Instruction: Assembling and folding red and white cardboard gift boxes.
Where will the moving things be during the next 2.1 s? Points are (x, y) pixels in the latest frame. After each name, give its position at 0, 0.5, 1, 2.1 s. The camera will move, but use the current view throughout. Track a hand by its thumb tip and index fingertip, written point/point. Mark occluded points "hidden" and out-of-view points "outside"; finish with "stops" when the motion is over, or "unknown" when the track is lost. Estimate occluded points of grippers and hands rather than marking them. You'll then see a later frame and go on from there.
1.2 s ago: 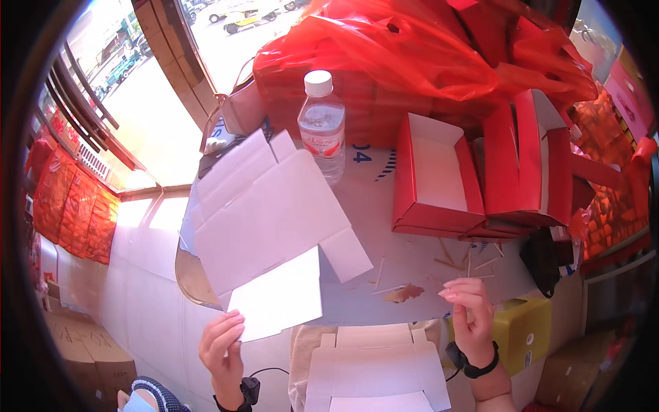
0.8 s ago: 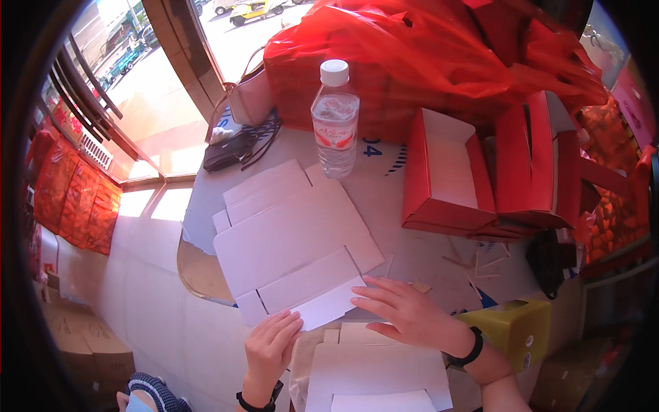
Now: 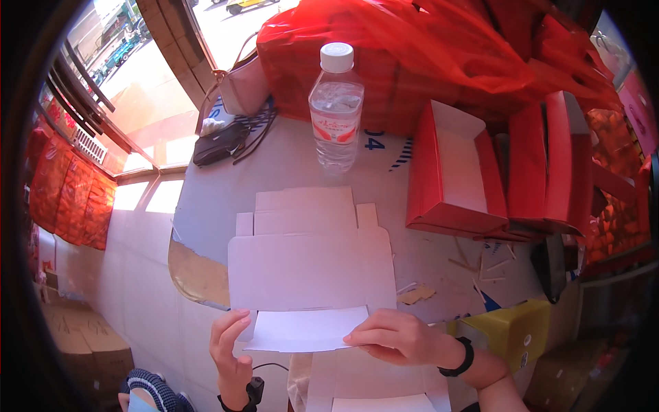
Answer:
left hand: (251, 336)/(245, 322) (239, 333)/(240, 322) (239, 300)/(239, 297) (266, 300)/(264, 297)
right hand: (361, 349)/(347, 342) (391, 327)/(373, 306) (375, 312)/(382, 302) (553, 284)/(570, 261)

